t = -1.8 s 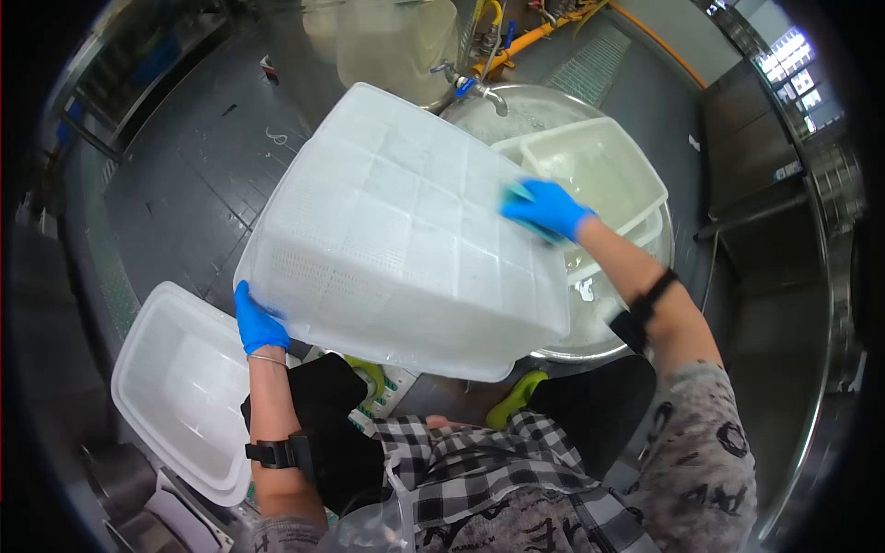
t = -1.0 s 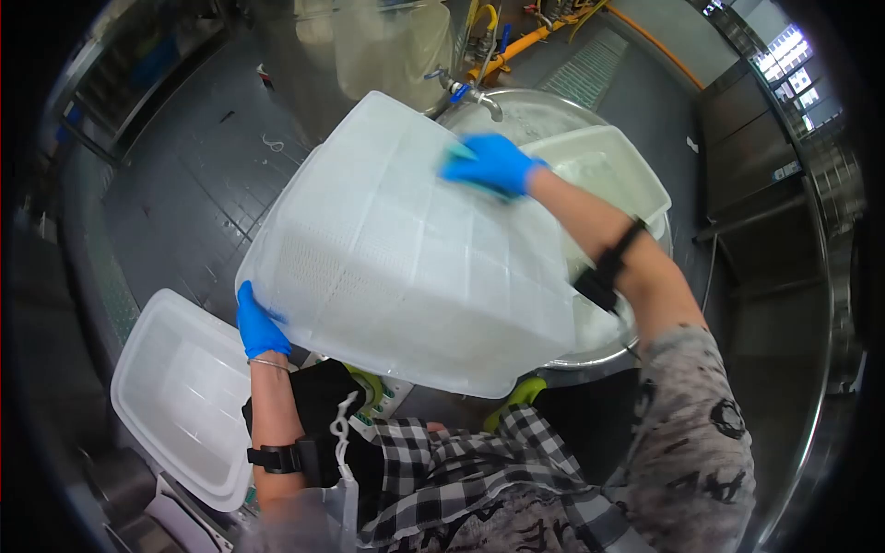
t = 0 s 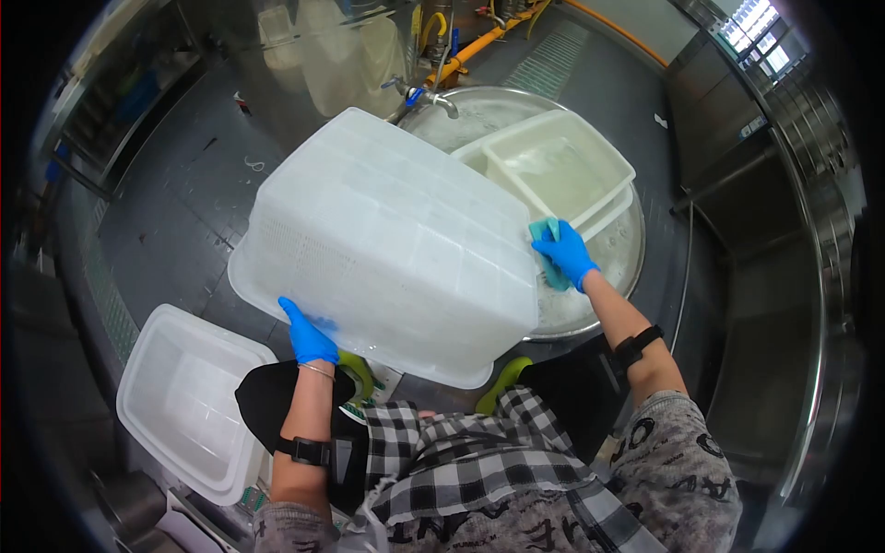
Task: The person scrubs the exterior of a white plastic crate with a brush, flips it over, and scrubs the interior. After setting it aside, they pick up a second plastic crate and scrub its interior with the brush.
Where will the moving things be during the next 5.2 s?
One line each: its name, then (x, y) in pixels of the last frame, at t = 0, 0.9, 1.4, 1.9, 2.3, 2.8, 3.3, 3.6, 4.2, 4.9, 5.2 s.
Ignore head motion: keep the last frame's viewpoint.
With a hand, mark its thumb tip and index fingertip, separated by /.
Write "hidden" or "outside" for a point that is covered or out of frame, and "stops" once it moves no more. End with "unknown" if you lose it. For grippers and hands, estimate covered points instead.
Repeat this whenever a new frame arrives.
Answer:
teal scrub brush: (550, 252) (541, 201) (493, 199) (441, 218) (430, 211) (398, 172) (430, 151) (414, 149) (360, 154) (398, 125) (311, 170)
right hand: (536, 243)/(546, 232) (518, 200)/(520, 196) (476, 216)/(478, 191) (438, 241)/(428, 210) (422, 227)/(417, 204) (384, 203)/(395, 180) (407, 157)/(428, 152) (389, 156)/(408, 146) (348, 174)/(362, 157) (384, 136)/(389, 123) (306, 185)/(308, 163)

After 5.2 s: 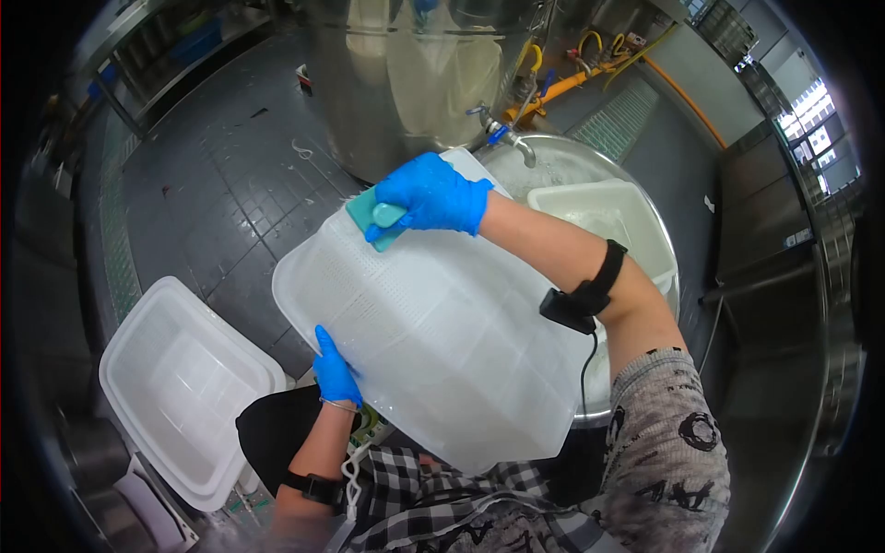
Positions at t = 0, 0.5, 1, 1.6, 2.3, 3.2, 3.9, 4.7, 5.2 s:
large white perforated plastic crate: (436, 311) (433, 314) (436, 309) (444, 338) (455, 324) (455, 320) stops
teal scrub brush: (390, 213) (449, 152) (491, 140) (409, 182) (527, 328) (569, 303) (552, 247) (564, 221) (520, 297)
left hand: (321, 326)/(344, 326) (322, 328)/(344, 326) (327, 327)/(347, 326) (340, 319)/(361, 326) (338, 318)/(367, 322) (337, 315)/(364, 319) (334, 317)/(358, 317) stops
right hand: (383, 232)/(386, 200) (430, 160)/(444, 147) (468, 140)/(487, 132) (391, 166)/(413, 159) (492, 326)/(513, 311) (547, 308)/(559, 295) (531, 255)/(535, 241) (540, 215)/(551, 210) (503, 316)/(504, 293)

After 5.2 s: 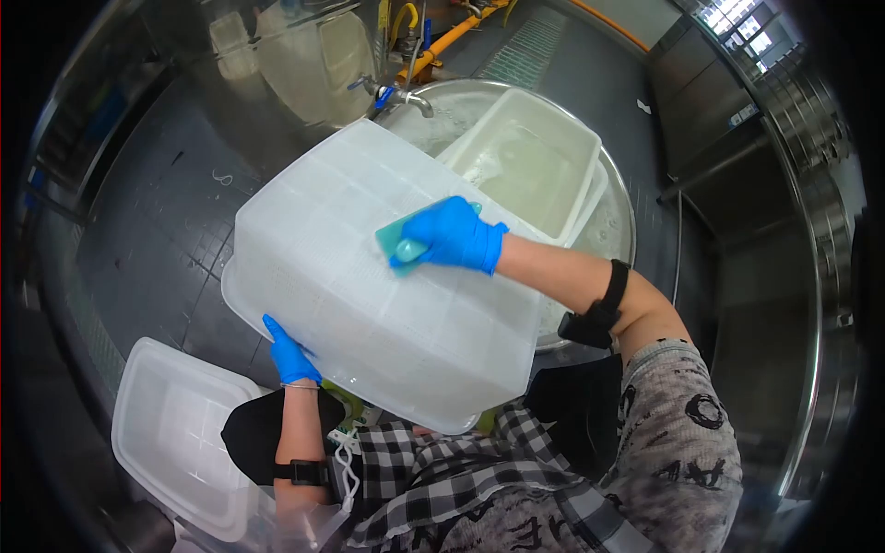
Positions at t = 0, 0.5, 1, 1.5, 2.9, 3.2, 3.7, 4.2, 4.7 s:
teal scrub brush: (419, 236) (441, 202) (485, 168) (485, 187) (456, 253) (509, 219) (524, 218) (499, 217) (515, 271)
left hand: (267, 316)/(294, 309) (269, 317)/(294, 309) (269, 317)/(293, 313) (270, 313)/(294, 307) (330, 348)/(347, 336) (325, 351)/(342, 338) (328, 349)/(343, 337) (324, 351)/(342, 340) (324, 344)/(345, 333)
right hand: (406, 260)/(404, 238) (426, 218)/(425, 199) (465, 174)/(468, 163) (467, 199)/(469, 187) (436, 266)/(435, 255) (475, 240)/(479, 222) (490, 235)/(488, 220) (475, 233)/(480, 215) (492, 283)/(491, 266)

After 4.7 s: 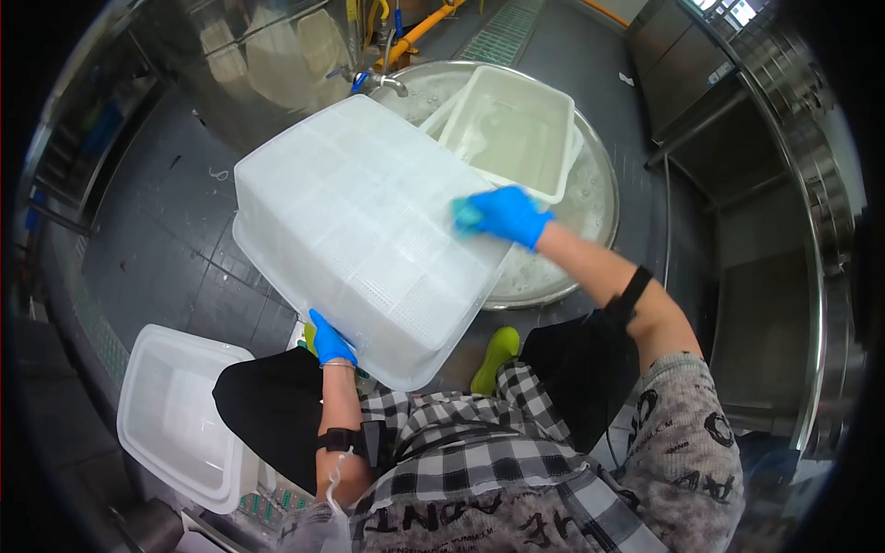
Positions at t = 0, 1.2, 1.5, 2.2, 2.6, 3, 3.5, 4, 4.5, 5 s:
large white perforated plastic crate: (371, 232) (384, 221) (380, 221) (381, 222) (379, 225) (377, 225) (385, 229) (392, 231) stops
teal scrub brush: (484, 213) (515, 196) (501, 200) (448, 261) (462, 251) (462, 246) (424, 202) (379, 119) (387, 215) (408, 236)
left hand: (312, 307)/(333, 298) (333, 322)/(352, 321) (332, 320)/(352, 320) (331, 317)/(353, 318) (331, 318)/(354, 320) (334, 322)/(356, 325) (339, 326)/(359, 331) (343, 325)/(360, 332) stops
right hand: (462, 224)/(460, 211) (488, 207)/(494, 201) (480, 211)/(481, 205) (434, 283)/(436, 265) (449, 257)/(451, 249) (445, 253)/(440, 247) (404, 215)/(405, 204) (356, 130)/(362, 124) (375, 225)/(373, 220) (401, 261)/(402, 253)

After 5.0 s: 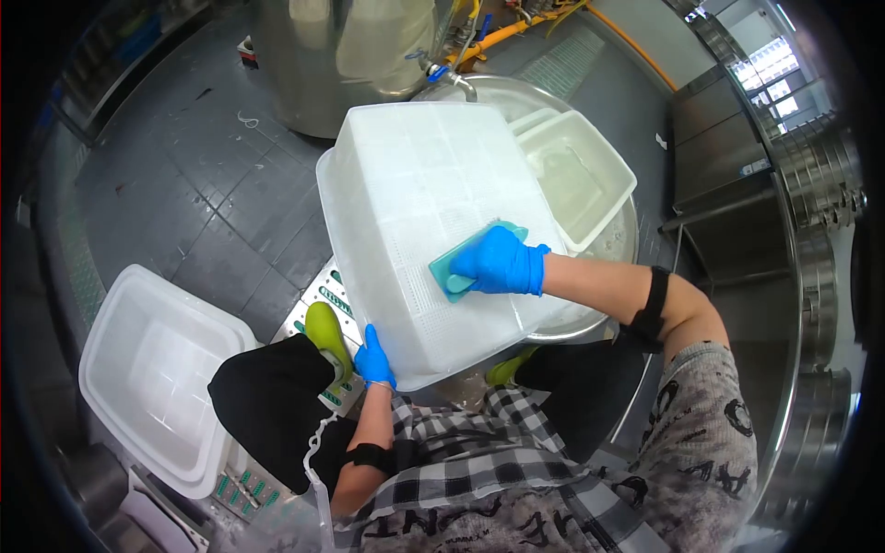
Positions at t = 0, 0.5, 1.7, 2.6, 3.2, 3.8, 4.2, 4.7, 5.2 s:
teal scrub brush: (473, 260) (438, 215) (523, 131) (593, 264) (592, 271) (565, 282) (518, 230) (508, 188) (510, 117)
left hand: (367, 324)/(380, 335) (367, 322)/(380, 332) (359, 332)/(375, 337) (369, 309)/(381, 316) (373, 308)/(387, 314) (371, 308)/(386, 315) (374, 311)/(389, 320) (378, 315)/(390, 325) (380, 319)/(394, 332)
right hand: (462, 282)/(462, 274) (417, 230)/(419, 216) (511, 124)/(519, 122) (583, 268)/(584, 264) (565, 269)/(569, 260) (548, 286)/(551, 278) (503, 233)/(507, 228) (488, 191)/(496, 188) (491, 113)/(504, 112)

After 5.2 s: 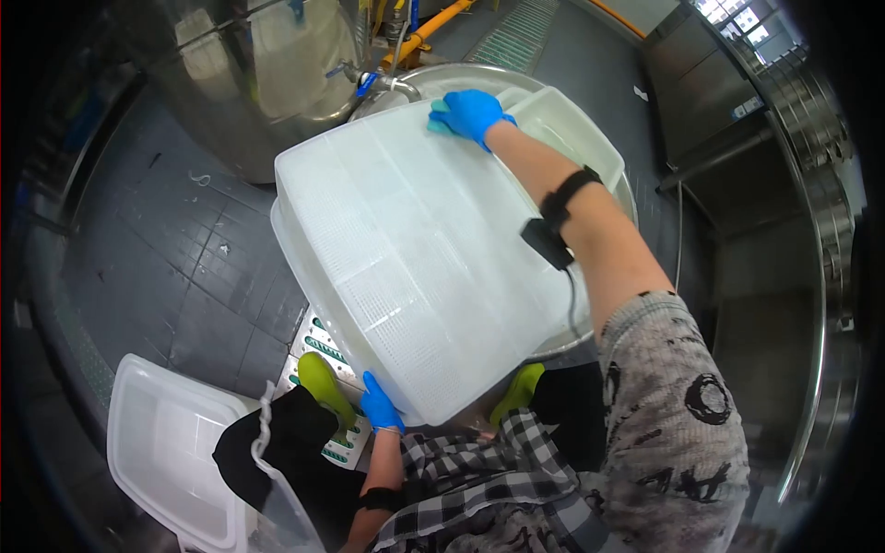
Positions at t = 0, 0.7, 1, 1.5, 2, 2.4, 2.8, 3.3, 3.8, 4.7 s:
large white perforated plastic crate: (426, 253) (409, 251) (414, 254) (410, 262) (410, 257) (432, 254) (520, 273) (520, 296) (486, 266) (446, 238)
teal scrub brush: (456, 118) (426, 140) (457, 324) (335, 232) (565, 350) (607, 337) (637, 335) (570, 341) (553, 319) (493, 294)
left hand: (365, 372)/(385, 378) (363, 371)/(384, 377) (365, 370)/(384, 375) (365, 370)/(379, 371) (342, 364)/(361, 357) (335, 350)/(348, 331) (484, 265)/(470, 225) (493, 240)/(489, 214) (440, 288)/(439, 245) (412, 257)/(417, 218)
right hand: (431, 119)/(450, 112) (397, 146)/(409, 139) (430, 336)/(437, 318) (299, 245)/(323, 222) (547, 344)/(557, 336) (630, 309)/(618, 319) (665, 309)/(650, 319) (591, 308)/(575, 318) (549, 300)/(546, 297) (493, 283)/(494, 282)

